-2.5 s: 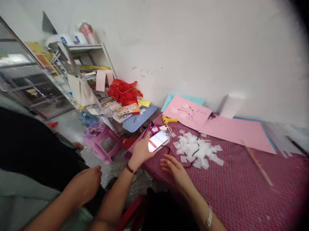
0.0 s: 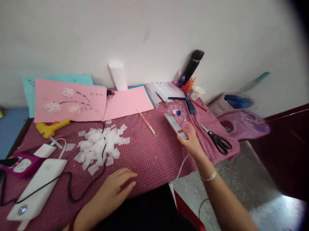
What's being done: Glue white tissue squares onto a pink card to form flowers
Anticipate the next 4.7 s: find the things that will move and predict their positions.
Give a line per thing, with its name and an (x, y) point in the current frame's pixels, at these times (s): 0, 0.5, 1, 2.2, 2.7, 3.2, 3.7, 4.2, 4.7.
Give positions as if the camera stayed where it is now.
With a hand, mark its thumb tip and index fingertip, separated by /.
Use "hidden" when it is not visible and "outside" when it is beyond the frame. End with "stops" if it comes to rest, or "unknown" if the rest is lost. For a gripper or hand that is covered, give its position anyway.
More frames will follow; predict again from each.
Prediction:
yellow glue gun with black cord: (51, 128) (51, 128) (51, 128) hidden hidden (38, 140) (34, 141) stops
pile of white tissue squares: (100, 145) (100, 145) (100, 145) (100, 145) (100, 145) (100, 145) (95, 148) (91, 149) (91, 149)
left hand: (132, 181)/(138, 179) (100, 223)/(106, 212) outside unknown

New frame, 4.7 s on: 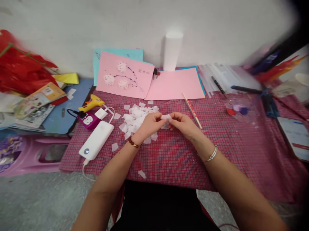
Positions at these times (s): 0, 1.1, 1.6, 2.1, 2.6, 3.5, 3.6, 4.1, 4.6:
pile of white tissue squares: (138, 120) (138, 120) (138, 120) (138, 120) (143, 126) (145, 124) (149, 126) (147, 123) (147, 123)
chopsticks in red and white wrapper: (192, 111) (192, 111) (192, 111) (192, 111) (192, 111) (192, 111) (192, 111) (195, 107) (203, 107)
left hand: (167, 120)/(163, 124) (152, 103)/(152, 103) (136, 105)/(132, 103) (162, 128)/(159, 120) (128, 117)/(126, 111) (133, 108)/(132, 109) (145, 111)/(144, 110) (148, 96)/(148, 95) (140, 98)/(140, 99)

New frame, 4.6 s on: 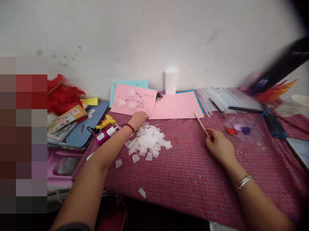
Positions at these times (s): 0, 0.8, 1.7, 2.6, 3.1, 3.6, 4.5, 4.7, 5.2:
pile of white tissue squares: (147, 141) (147, 141) (147, 141) (147, 141) (147, 141) (147, 141) (147, 141) (147, 141) (141, 144)
pink card decorated with flowers: (134, 100) (127, 98) stops
chopsticks in red and white wrapper: (202, 126) (202, 125) (199, 124) (208, 127) (205, 125) (203, 133) stops
small dark bunch of keys: (159, 96) (159, 96) (174, 93) (185, 91) stops
left hand: (144, 118)/(145, 118) (148, 107)/(149, 106) (174, 85)/(175, 86) (186, 134)/(186, 133) (182, 105)/(181, 103) (155, 151)/(161, 152) (126, 165)/(126, 164) (121, 165)/(123, 166) (142, 125)/(142, 126)
right hand: (208, 137)/(206, 130) (208, 137)/(206, 131) (207, 135)/(205, 131) (214, 137)/(211, 133) (212, 135)/(209, 131) (201, 142)/(199, 135) (156, 162)/(153, 159) (150, 153)/(148, 154) (145, 142)/(140, 136)

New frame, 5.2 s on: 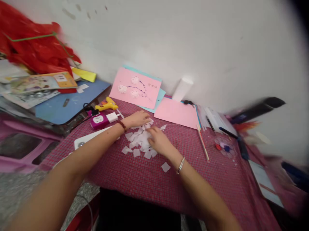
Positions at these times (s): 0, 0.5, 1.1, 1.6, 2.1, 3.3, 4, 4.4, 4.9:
pile of white tissue squares: (141, 139) (155, 141) stops
blank pink card sheet: (176, 113) (176, 113) (180, 111) (180, 112) (179, 112) (209, 137) (215, 187) (207, 183) (200, 177)
chopsticks in red and white wrapper: (203, 144) (203, 144) (203, 136) (222, 132) (218, 132) stops
left hand: (151, 120)/(148, 122) (152, 124)/(150, 123) (169, 114)/(169, 115) unknown
right hand: (151, 138)/(146, 130) (174, 137)/(170, 133) (206, 146)/(203, 139) (220, 137)/(218, 133) unknown

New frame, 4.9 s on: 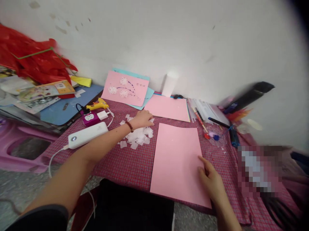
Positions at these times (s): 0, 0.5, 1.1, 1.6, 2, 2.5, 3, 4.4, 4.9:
pile of white tissue squares: (138, 133) (136, 136) (134, 134) (131, 130) (128, 128) (131, 130) stops
blank pink card sheet: (179, 162) (179, 162) (179, 162) (179, 162) (179, 162) (175, 162) (169, 149) stops
left hand: (152, 122)/(149, 121) (139, 130)/(141, 129) (142, 134)/(142, 133) unknown
right hand: (200, 168)/(200, 157) (197, 167)/(196, 157) (195, 165)/(195, 155) (195, 164)/(195, 155) (197, 164)/(195, 155) (197, 167)/(193, 158) (192, 155)/(190, 147) unknown

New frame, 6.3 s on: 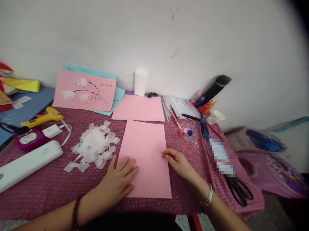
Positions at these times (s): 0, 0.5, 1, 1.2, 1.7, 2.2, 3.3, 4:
chopsticks in red and white wrapper: (174, 117) (174, 117) (174, 117) (174, 117) (174, 117) (189, 109) stops
thin black pen: (173, 112) (173, 112) (178, 108) (179, 124) (170, 132) stops
black marker with blue end: (191, 117) (191, 117) (191, 117) (191, 117) (191, 117) (189, 116) (165, 165) (156, 169)
left hand: (131, 184)/(139, 170) (151, 193)/(163, 173) (151, 187)/(162, 172) (151, 184)/(160, 172) (151, 183)/(159, 172) (150, 179)/(160, 171) (156, 181)/(158, 190) (159, 177)/(157, 182)
right hand: (167, 156)/(163, 155) (179, 116)/(177, 118) (180, 115)/(181, 114) (183, 131)/(182, 128) (177, 126)/(178, 126) (194, 112)/(195, 115) (171, 156)/(165, 157) (161, 158)/(155, 160)

